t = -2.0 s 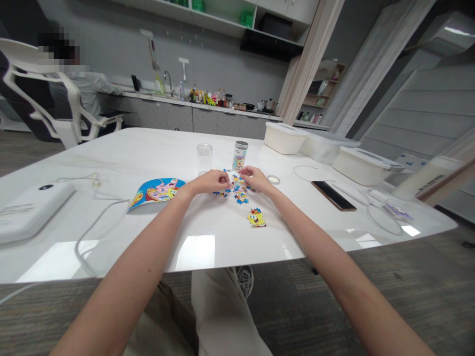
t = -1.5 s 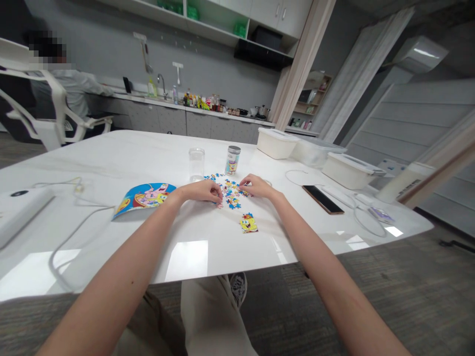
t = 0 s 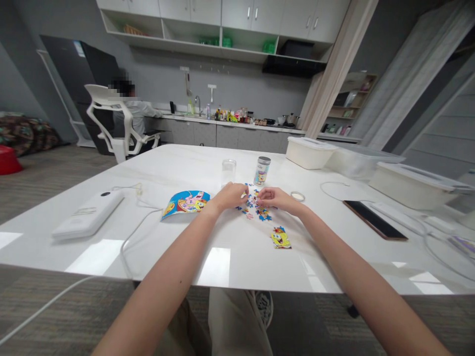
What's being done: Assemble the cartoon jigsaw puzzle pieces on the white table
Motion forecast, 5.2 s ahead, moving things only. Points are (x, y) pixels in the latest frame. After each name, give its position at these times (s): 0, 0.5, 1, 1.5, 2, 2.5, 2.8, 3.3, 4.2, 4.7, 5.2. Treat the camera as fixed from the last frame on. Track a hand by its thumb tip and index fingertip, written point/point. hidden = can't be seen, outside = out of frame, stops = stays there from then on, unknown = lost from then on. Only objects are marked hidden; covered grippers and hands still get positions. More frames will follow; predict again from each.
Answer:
left hand: (246, 197)/(247, 196) (256, 204)/(253, 200) (254, 201)/(253, 200) (254, 201)/(251, 202) (258, 203)/(252, 201) (253, 199)/(251, 202) (254, 199)/(251, 201) (253, 199)/(251, 201) (256, 201)/(255, 200) (256, 202)/(262, 195) (258, 201)/(258, 195)

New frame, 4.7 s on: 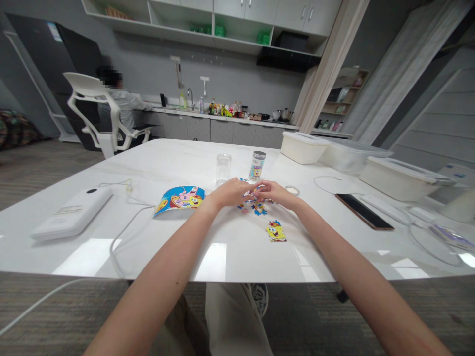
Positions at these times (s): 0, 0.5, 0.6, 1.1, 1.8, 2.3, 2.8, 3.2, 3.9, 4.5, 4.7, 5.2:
left hand: (252, 197)/(257, 190) (253, 196)/(254, 190) (253, 196)/(254, 189) (250, 196)/(250, 193) (249, 192)/(249, 193) (251, 194)/(252, 192) (249, 192)/(253, 190) (250, 192)/(254, 190) (249, 193)/(253, 192) (252, 193)/(251, 192) (251, 193)/(251, 192) (253, 194)/(248, 194)

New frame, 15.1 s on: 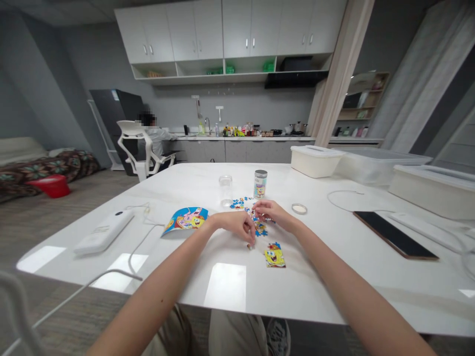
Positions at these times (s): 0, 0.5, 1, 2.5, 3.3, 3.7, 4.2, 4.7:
left hand: (253, 245)/(252, 244) (252, 256)/(256, 249) (255, 275)/(257, 258) (257, 272)/(262, 257) (259, 275)/(262, 257) stops
right hand: (254, 212)/(253, 211) (263, 210)/(257, 209) (260, 216)/(254, 214) (262, 218)/(254, 212) (265, 220)/(256, 212) (258, 220)/(254, 211) (257, 220)/(255, 216) (254, 222)/(251, 216)

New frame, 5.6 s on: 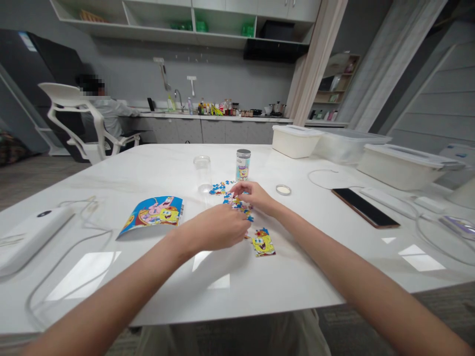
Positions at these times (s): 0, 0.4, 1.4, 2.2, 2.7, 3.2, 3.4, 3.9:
pink puzzle piece with dark edge: (247, 236) (247, 236) (247, 236) (245, 234) (244, 233) (236, 238) stops
left hand: (242, 230)/(237, 236) (238, 212)/(237, 211) (238, 203)/(235, 208) (235, 203)/(221, 211) (239, 207)/(230, 212) (240, 206)/(230, 212) (241, 207)/(233, 213) (245, 210)/(238, 213)
right hand: (238, 199)/(231, 194) (243, 203)/(247, 195) (241, 204)/(243, 203) (248, 230)/(246, 231) (242, 215)/(243, 218) (240, 237)/(241, 236) (240, 219)/(243, 223) (241, 206)/(244, 214)

